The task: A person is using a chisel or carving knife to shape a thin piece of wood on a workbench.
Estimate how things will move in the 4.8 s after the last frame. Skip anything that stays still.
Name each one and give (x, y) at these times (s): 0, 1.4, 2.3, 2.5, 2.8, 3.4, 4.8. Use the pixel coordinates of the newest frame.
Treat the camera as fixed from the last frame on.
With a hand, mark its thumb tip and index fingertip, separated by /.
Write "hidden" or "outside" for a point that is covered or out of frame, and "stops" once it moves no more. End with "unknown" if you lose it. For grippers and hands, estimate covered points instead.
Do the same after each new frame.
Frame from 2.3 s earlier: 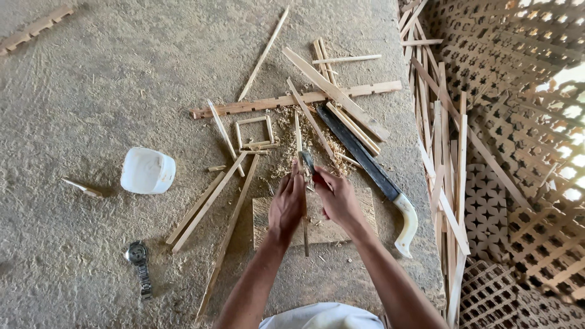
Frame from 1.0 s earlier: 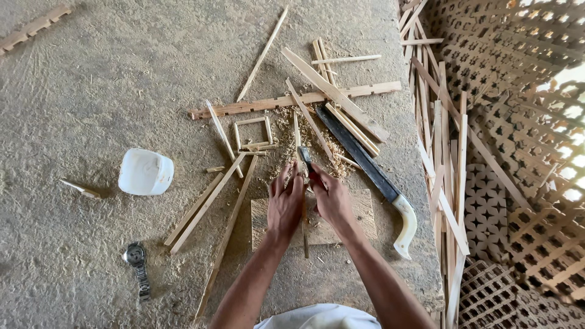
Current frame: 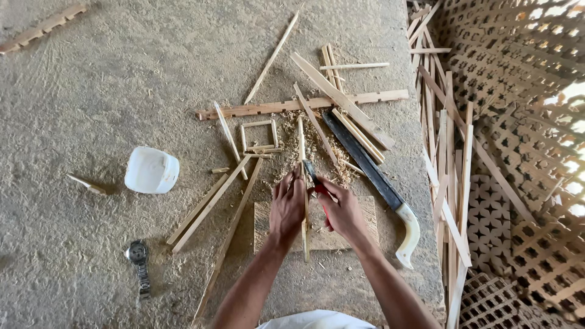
red-handled chisel: (320, 189) (318, 182) (315, 178) (316, 168) (318, 170) (333, 199) (323, 199)
left hand: (315, 194)/(304, 194) (313, 192)/(304, 193) (313, 194)/(304, 194) (308, 193)/(302, 194) (301, 190)/(302, 182) (310, 191)/(305, 176) (318, 194)/(304, 179)
right hand: (320, 198)/(318, 181) (319, 189)/(319, 173) (317, 183)/(316, 169) (314, 168)/(313, 157) (312, 173)/(315, 159) (325, 209)/(330, 186) (324, 214)/(325, 190)

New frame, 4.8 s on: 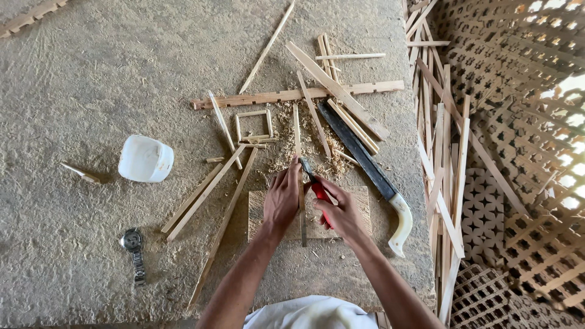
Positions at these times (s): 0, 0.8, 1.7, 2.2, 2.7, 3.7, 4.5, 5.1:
red-handled chisel: (317, 188) (315, 185) (311, 176) (315, 181) (314, 181) (315, 178) stops
right hand: (318, 203)/(319, 180) (314, 194)/(315, 175) (313, 183)/(311, 164) (313, 188)/(314, 169) (314, 188)/(314, 170) (312, 185)/(311, 167) stops

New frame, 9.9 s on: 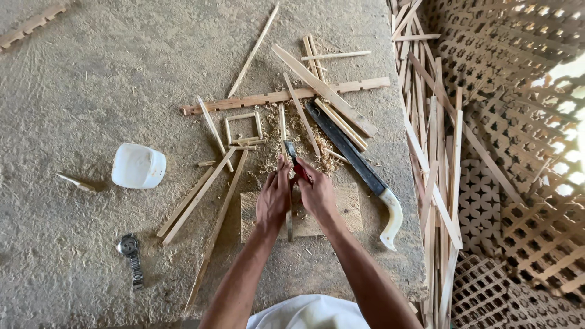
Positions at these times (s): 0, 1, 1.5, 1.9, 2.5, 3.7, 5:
red-handled chisel: (298, 168) (298, 172) (297, 163) (295, 153) (301, 169) (295, 153) (328, 207)
thin wooden stick with shaved end: (286, 172) (285, 171) (284, 171) (285, 172) (287, 173) (288, 172) (282, 201)
left hand: (294, 181)/(287, 168) (293, 180)/(285, 172) (293, 180)/(285, 171) (295, 178)/(287, 165) (294, 181)/(288, 169) (296, 179)/(290, 166) (272, 207)/(283, 192)
right hand: (302, 178)/(297, 158) (299, 180)/(299, 162) (299, 171)/(296, 153) (294, 158)/(293, 145) (300, 178)/(298, 160) (294, 162)/(294, 145) (322, 223)/(330, 192)

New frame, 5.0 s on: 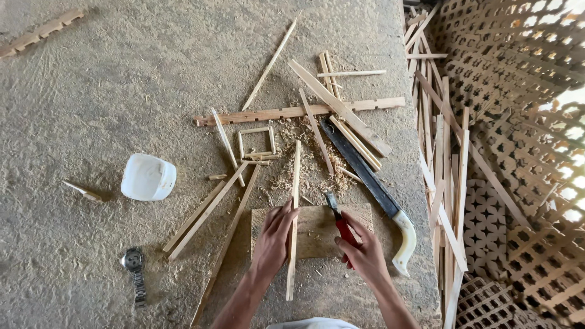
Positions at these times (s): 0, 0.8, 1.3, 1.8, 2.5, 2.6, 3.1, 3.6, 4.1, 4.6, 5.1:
red-handled chisel: (343, 228) (333, 222) (317, 202) (311, 197) (310, 194) (309, 193) (311, 183) stops
left hand: (284, 225)/(297, 210) (303, 192)/(295, 173) (303, 189)/(299, 177) (298, 187)/(296, 176) (299, 186)/(296, 177) (300, 187)/(297, 177) (302, 184)/(298, 174) (301, 185)/(299, 176) stops
right hand: (337, 245)/(345, 212) (328, 238)/(334, 207) (314, 212)/(315, 189) (313, 209)/(310, 187) (314, 210)/(309, 188) (315, 210)/(309, 186) (312, 192)/(308, 172) (314, 197)/(309, 173) stops

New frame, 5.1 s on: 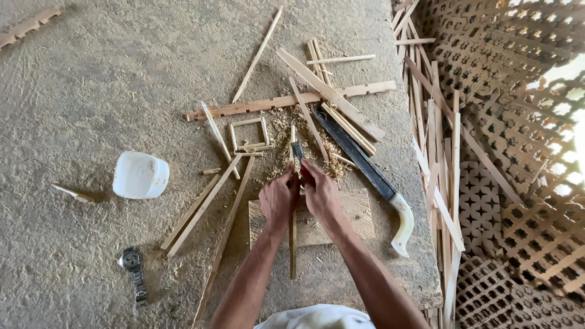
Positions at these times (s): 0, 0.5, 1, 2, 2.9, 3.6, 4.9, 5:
red-handled chisel: (304, 169) (303, 164) (309, 183) (305, 166) (309, 176) (307, 171) (304, 157) (303, 148)
right hand: (309, 186)/(302, 162) (303, 171)/(300, 155) (307, 191)/(304, 172) (303, 174)/(301, 156) (312, 184)/(306, 165) (310, 182)/(304, 161) (303, 160)/(300, 148) (302, 148)/(299, 138)

